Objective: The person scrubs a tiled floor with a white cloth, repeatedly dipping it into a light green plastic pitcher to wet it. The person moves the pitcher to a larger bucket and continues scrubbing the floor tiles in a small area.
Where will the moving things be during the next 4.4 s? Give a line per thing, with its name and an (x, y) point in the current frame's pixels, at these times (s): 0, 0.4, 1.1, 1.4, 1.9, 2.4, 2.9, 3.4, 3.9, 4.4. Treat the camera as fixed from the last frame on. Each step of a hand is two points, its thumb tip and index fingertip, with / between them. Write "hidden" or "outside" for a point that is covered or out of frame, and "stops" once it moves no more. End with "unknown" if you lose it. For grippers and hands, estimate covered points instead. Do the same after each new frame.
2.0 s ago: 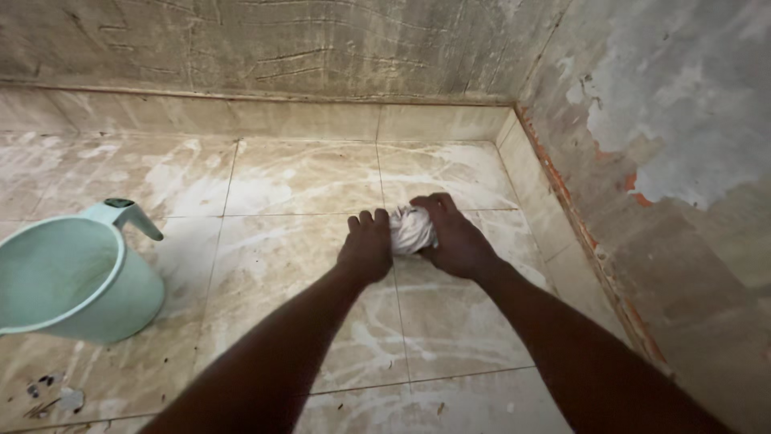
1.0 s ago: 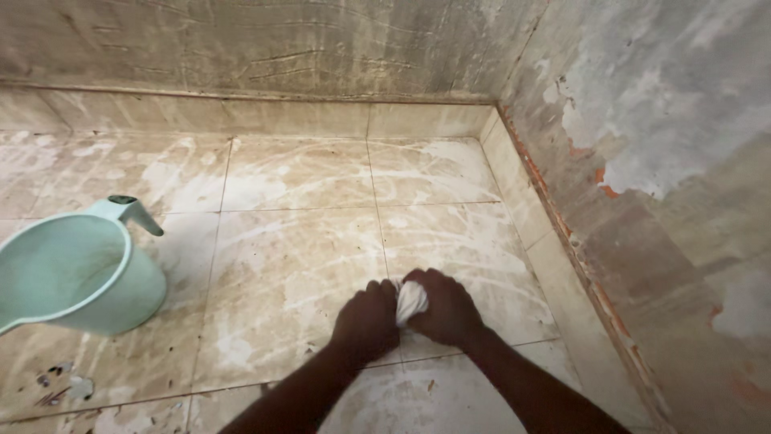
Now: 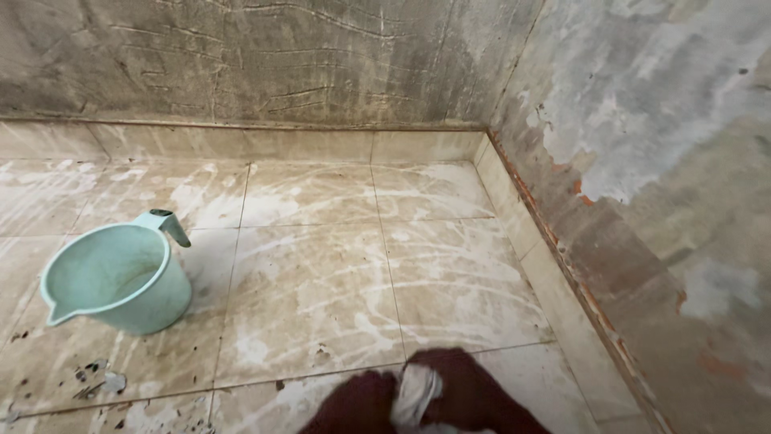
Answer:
white cloth: (416, 394) (408, 261) (403, 223) (402, 235) (409, 287) (405, 362) (413, 395) (460, 248) (457, 248) (457, 261)
left hand: (387, 412)/(386, 390) (374, 283)/(376, 257) (383, 236)/(382, 222) (385, 247)/(381, 234) (386, 307)/(387, 289) (376, 392)/(378, 363) (382, 412)/(383, 382) (424, 266)/(426, 245) (431, 258)/(432, 241) (430, 270)/(431, 258)
right hand: (418, 414)/(411, 373) (403, 282)/(408, 239) (401, 237)/(403, 207) (397, 246)/(402, 220) (403, 301)/(407, 272) (401, 385)/(400, 344) (420, 417)/(409, 374) (466, 267)/(467, 226) (452, 260)/(454, 223) (454, 274)/(457, 250)

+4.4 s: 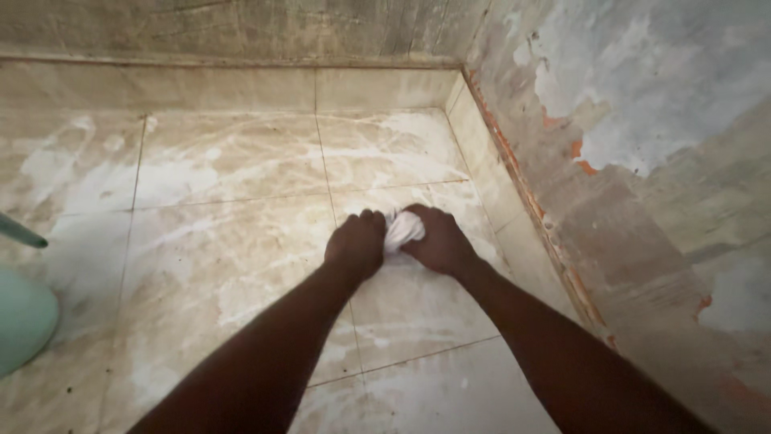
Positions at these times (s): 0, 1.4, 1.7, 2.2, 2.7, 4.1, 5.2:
white cloth: (402, 230) (383, 366) (349, 282) (318, 300) (320, 300) (312, 285) (388, 204)
light green plastic pitcher: (22, 311) (22, 311) (22, 311) (22, 311) (22, 311) (80, 256) (354, 90)
left hand: (374, 242)/(374, 228) (337, 418)/(346, 362) (232, 304)/(230, 245) outside outside/(3, 307) (25, 212)/(8, 251) (391, 86)/(387, 91)
right hand: (399, 246)/(401, 218) (389, 382)/(395, 330) (367, 293)/(371, 269) (329, 330)/(343, 272) (333, 333)/(342, 272) (324, 299)/(310, 260) (399, 168)/(383, 175)

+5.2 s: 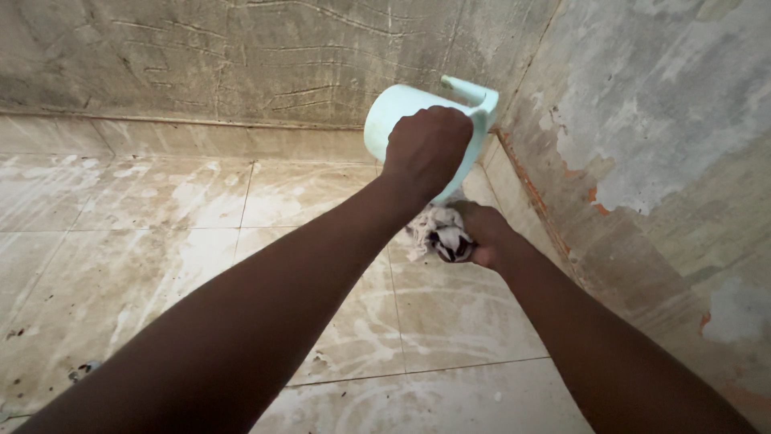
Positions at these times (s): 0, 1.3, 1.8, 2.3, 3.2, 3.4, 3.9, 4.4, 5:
white cloth: (438, 233) (446, 229) (450, 244) (460, 242) (462, 196) (448, 217) (437, 226) (432, 272) (425, 365)
light green plastic pitcher: (424, 135) (225, 257) (225, 263) (214, 260) stops
left hand: (448, 136)/(445, 140) (193, 250)/(189, 272) (192, 261)/(180, 277) (217, 238)/(214, 208) (440, 220)/(439, 183) (427, 230)/(425, 201) (421, 241)/(417, 221) (417, 292)/(417, 269) (401, 379)/(401, 358)
right hand: (449, 203)/(435, 208) (448, 210)/(455, 217) (455, 226)/(465, 232) (462, 232)/(460, 226) (458, 197)/(455, 169) (450, 219)/(442, 190) (432, 240)/(432, 211) (427, 286)/(430, 266) (420, 378)/(422, 358)

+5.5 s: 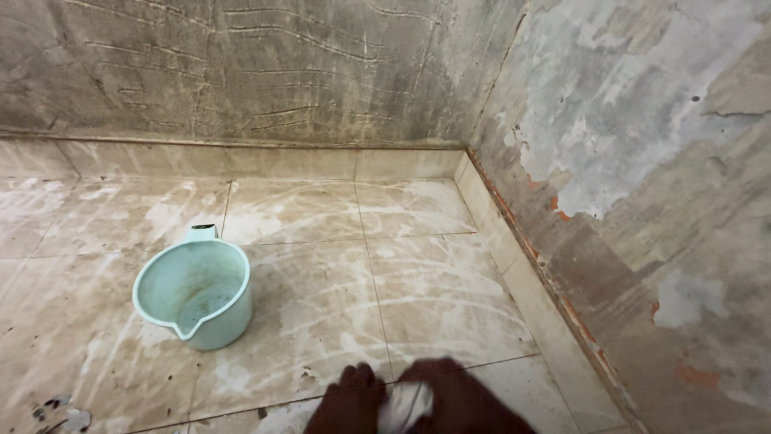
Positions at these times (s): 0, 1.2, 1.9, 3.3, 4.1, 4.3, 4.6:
white cloth: (405, 406) (393, 279) (375, 324) (377, 345) (392, 302) (392, 316) (400, 350)
left hand: (378, 416)/(377, 391) (379, 303)/(367, 262) (343, 338)/(355, 312) (330, 358)/(343, 329) (362, 313)/(368, 297) (363, 332)/(367, 315) (369, 371)/(374, 352)
right hand: (418, 423)/(405, 392) (395, 295)/(398, 246) (380, 337)/(374, 305) (385, 370)/(377, 318) (403, 312)/(393, 283) (398, 325)/(392, 300) (405, 360)/(396, 332)

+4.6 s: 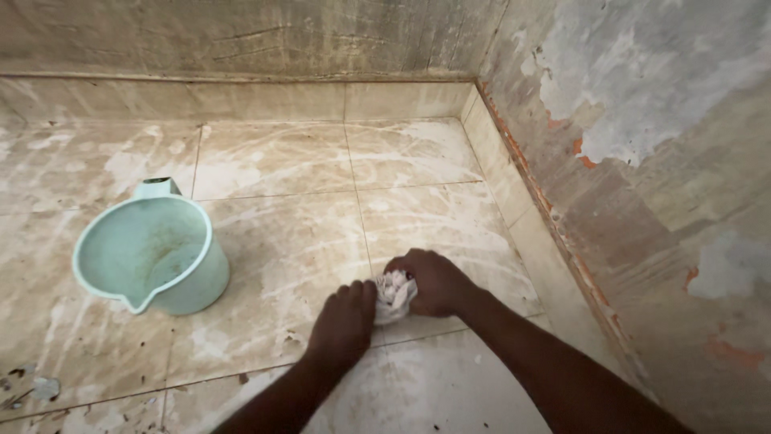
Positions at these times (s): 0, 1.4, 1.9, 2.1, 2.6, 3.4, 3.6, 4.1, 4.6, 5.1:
white cloth: (394, 295) (480, 250) (468, 242) (470, 245) (487, 260) (452, 382) (431, 391) (356, 327) (290, 297) (295, 295)
left hand: (362, 316)/(367, 297) (437, 271)/(442, 242) (431, 256)/(436, 234) (439, 249)/(445, 228) (451, 268)/(461, 249) (415, 364)/(425, 352) (385, 378)/(404, 365) (283, 343)/(315, 311) (244, 326)/(254, 279) (246, 342)/(254, 304)
right hand: (399, 305)/(390, 277) (495, 265)/(480, 229) (499, 251)/(475, 219) (495, 240)/(478, 218) (502, 279)/(488, 248) (473, 409)/(457, 363) (452, 425)/(436, 379) (370, 361)/(355, 316) (312, 329)/(298, 278) (310, 309)/(303, 267)

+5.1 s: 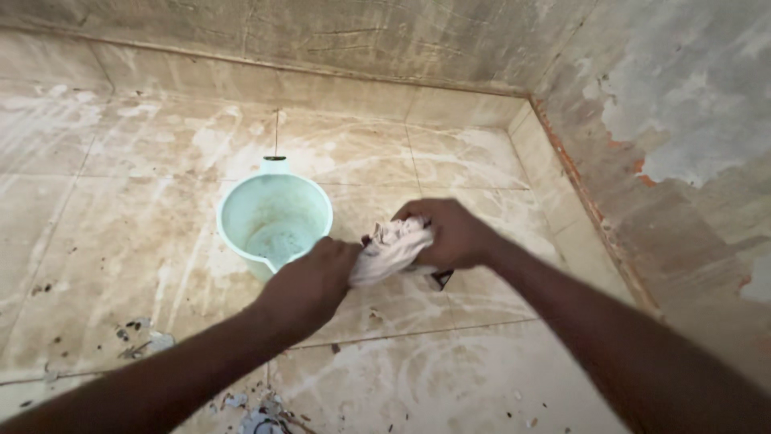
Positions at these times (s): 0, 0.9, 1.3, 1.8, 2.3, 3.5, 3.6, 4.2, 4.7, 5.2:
white cloth: (393, 251) (328, 268) (329, 260) (262, 218) (231, 213) (309, 195) (312, 197) (315, 217) (309, 278) (303, 318)
light green plastic pitcher: (276, 222) (276, 222) (259, 204) (77, 199) outside outside stops
left hand: (348, 288)/(356, 255) (310, 240)/(279, 146) (284, 242)/(233, 145) (130, 235)/(14, 139) (25, 267)/outside (300, 226)/(283, 172) (311, 222)/(291, 172) (299, 227)/(294, 216) (293, 290)/(288, 278) (288, 332)/(281, 315)
right hand: (406, 265)/(398, 228) (339, 290)/(331, 242) (338, 269)/(338, 239) (259, 216)/(268, 190) (235, 212)/(243, 185) (314, 220)/(308, 176) (312, 217)/(305, 175) (299, 234)/(310, 216) (298, 298)/(304, 272) (290, 343)/(297, 310)

